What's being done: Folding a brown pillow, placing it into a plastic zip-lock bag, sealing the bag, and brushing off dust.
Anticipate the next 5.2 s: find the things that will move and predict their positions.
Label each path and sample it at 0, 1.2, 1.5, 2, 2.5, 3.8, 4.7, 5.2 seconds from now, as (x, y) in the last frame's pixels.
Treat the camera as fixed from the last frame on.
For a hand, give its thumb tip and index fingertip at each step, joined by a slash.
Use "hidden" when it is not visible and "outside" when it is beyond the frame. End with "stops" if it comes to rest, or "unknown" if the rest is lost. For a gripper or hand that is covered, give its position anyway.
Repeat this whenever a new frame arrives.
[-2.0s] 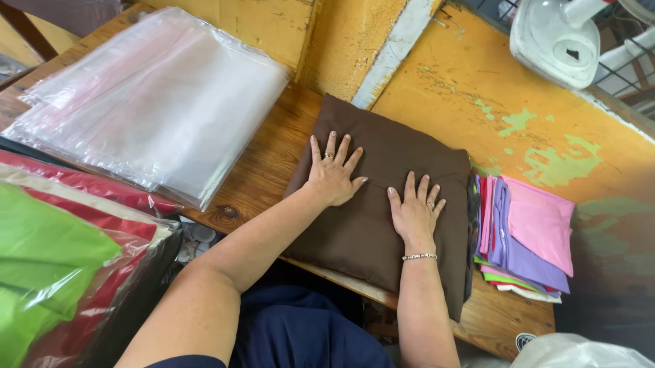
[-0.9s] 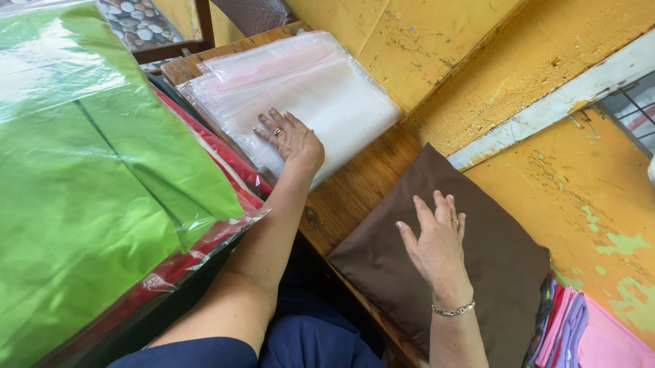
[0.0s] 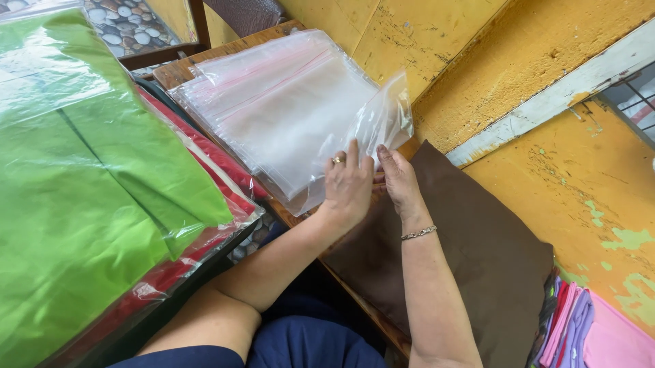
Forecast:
brown pillow: (450, 261) (450, 261) (450, 261) (450, 261) (450, 261) (499, 280) (486, 272) (494, 268)
clear plastic zip-lock bag: (343, 143) (385, 183) (391, 187) (385, 190) (381, 189) (374, 192) (370, 200) (386, 200)
left hand: (363, 168)/(364, 168) (397, 182)/(391, 180) (394, 174)/(387, 166) (407, 189)/(406, 176) (406, 189)/(414, 155) (411, 218)/(407, 202) (405, 219)/(417, 211) (432, 245)/(454, 226)
right hand: (376, 145)/(372, 150) (430, 192)/(429, 189) (445, 213)/(446, 204) (384, 229)/(413, 190) (467, 217)/(465, 212) (450, 275)/(475, 238) (462, 279)/(457, 248) (442, 238)/(455, 218)

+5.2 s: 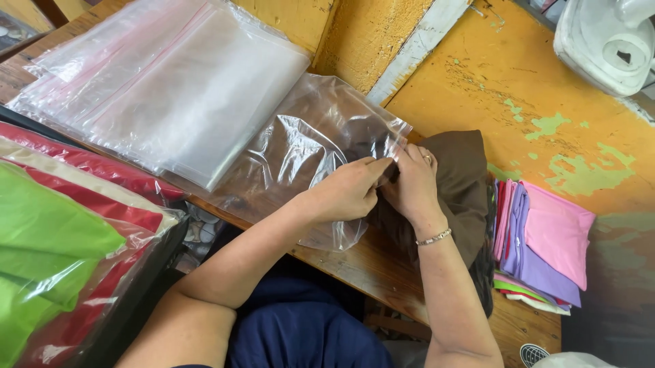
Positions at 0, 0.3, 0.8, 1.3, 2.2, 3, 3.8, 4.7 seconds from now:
brown pillow: (425, 199) (420, 200) (385, 193) (387, 199) (364, 195) (355, 174) (388, 180) (378, 174)
clear plastic zip-lock bag: (307, 162) (307, 160) (307, 157) (305, 158) (304, 159) (321, 154) (364, 154) (359, 158)
left hand: (370, 192)/(387, 166) (366, 185)/(379, 164) (377, 181)/(387, 173) (351, 212)/(358, 204) (362, 186)/(369, 157) (427, 230)/(439, 217) (419, 212)/(417, 177) (419, 220)/(426, 181)
right hand: (382, 180)/(389, 156) (405, 218)/(440, 145) (380, 198)/(381, 196) (430, 150)/(470, 126) (394, 232)/(397, 213) (426, 187)/(427, 177) (413, 243)/(427, 214) (408, 242)/(429, 210)

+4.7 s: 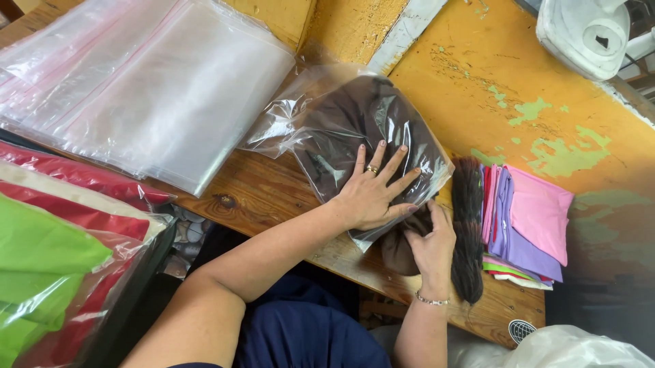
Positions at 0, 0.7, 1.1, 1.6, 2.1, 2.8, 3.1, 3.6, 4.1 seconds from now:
brown pillow: (374, 164) (390, 197) (335, 158) (320, 159) (337, 165) (348, 172) (347, 168) (341, 170) (335, 176)
clear plastic zip-lock bag: (353, 148) (354, 176) (340, 158) (336, 169) (348, 172) (354, 177) (352, 174) (348, 176) (343, 181)
left hand: (415, 208)/(420, 169) (456, 235)/(461, 185) (447, 238)/(445, 198) (427, 207)/(422, 168) (415, 177)/(416, 136) (386, 164)/(368, 128) (384, 171)/(363, 136) (379, 164)/(358, 131) (416, 171)/(403, 138)
right hand: (404, 230)/(423, 198) (436, 245)/(449, 232) (416, 233)/(428, 212) (406, 233)/(418, 214) (407, 198)/(421, 179) (416, 181)/(418, 175) (400, 185)/(409, 176) (413, 186)/(422, 175) (421, 172)/(433, 167)

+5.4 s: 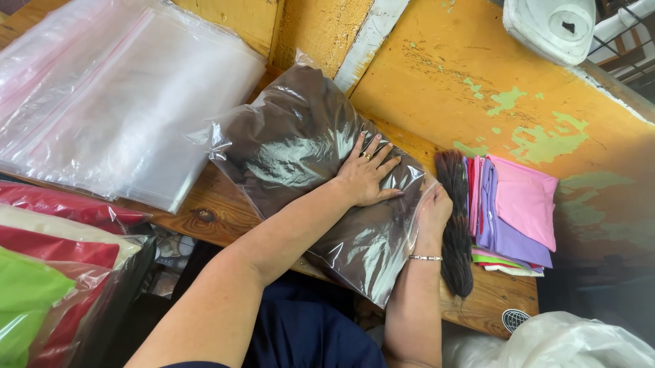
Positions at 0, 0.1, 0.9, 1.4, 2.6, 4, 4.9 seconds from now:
brown pillow: (317, 179) (319, 180) (335, 184) (332, 186) (298, 182) stops
clear plastic zip-lock bag: (322, 182) (324, 183) (341, 187) (338, 189) (304, 185) stops
left hand: (404, 194)/(398, 159) (402, 197)/(397, 162) (336, 163)/(326, 136) (337, 168)/(323, 140) (271, 133)/(250, 127) (395, 172)/(381, 141) (387, 191)/(386, 159)
right hand: (427, 177)/(422, 181) (444, 180)/(426, 179) (427, 178)/(436, 177) (415, 181)/(419, 177) (408, 179)/(407, 180) (397, 184)/(397, 185) (405, 177)/(401, 181)

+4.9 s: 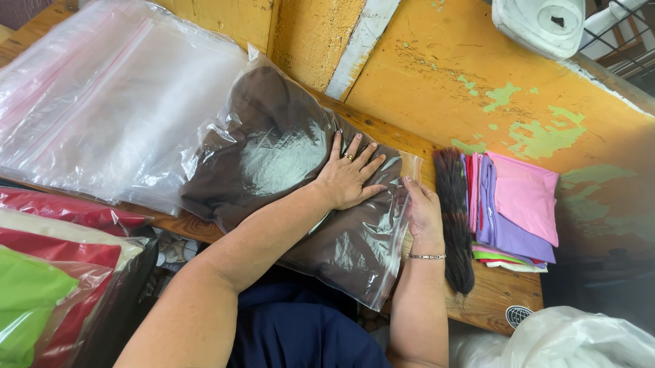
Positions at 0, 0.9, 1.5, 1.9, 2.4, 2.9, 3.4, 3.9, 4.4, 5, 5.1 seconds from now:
left hand: (385, 189)/(384, 157) (387, 181)/(380, 144) (388, 180)/(380, 147) (389, 183)/(383, 148) (390, 189)/(390, 153) (390, 195)/(388, 162) (387, 183)/(389, 160) (385, 192)/(386, 165) (386, 192)/(387, 165) (390, 186)/(384, 164) (390, 190)/(383, 160)
right hand: (402, 174)/(399, 178) (446, 176)/(430, 178) (411, 168)/(417, 160) (424, 165)/(422, 168) (418, 172)/(432, 162) (452, 186)/(461, 177) (329, 233)/(371, 203) (328, 235)/(367, 209) stops

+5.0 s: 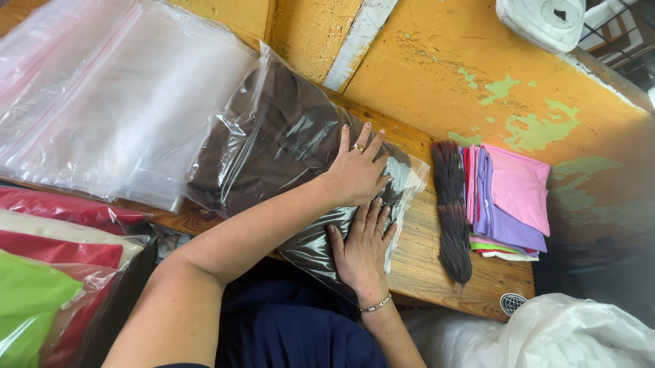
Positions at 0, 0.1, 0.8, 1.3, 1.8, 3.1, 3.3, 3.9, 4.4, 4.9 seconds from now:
left hand: (392, 179)/(385, 157) (393, 183)/(385, 152) (366, 175)/(351, 139) (365, 179)/(351, 140) (364, 179)/(350, 139) (364, 178)/(350, 139) (364, 178)/(350, 139) (365, 175)/(351, 137) (355, 185)/(350, 144) (350, 183)/(338, 143)
right hand: (328, 227)/(366, 201) (328, 228)/(366, 200) (328, 229)/(368, 201) (333, 230)/(367, 202) (330, 230)/(364, 202) (340, 232)/(364, 199) (328, 232)/(357, 198) (352, 222)/(360, 194) (385, 211)/(397, 195) (351, 202)/(378, 178)

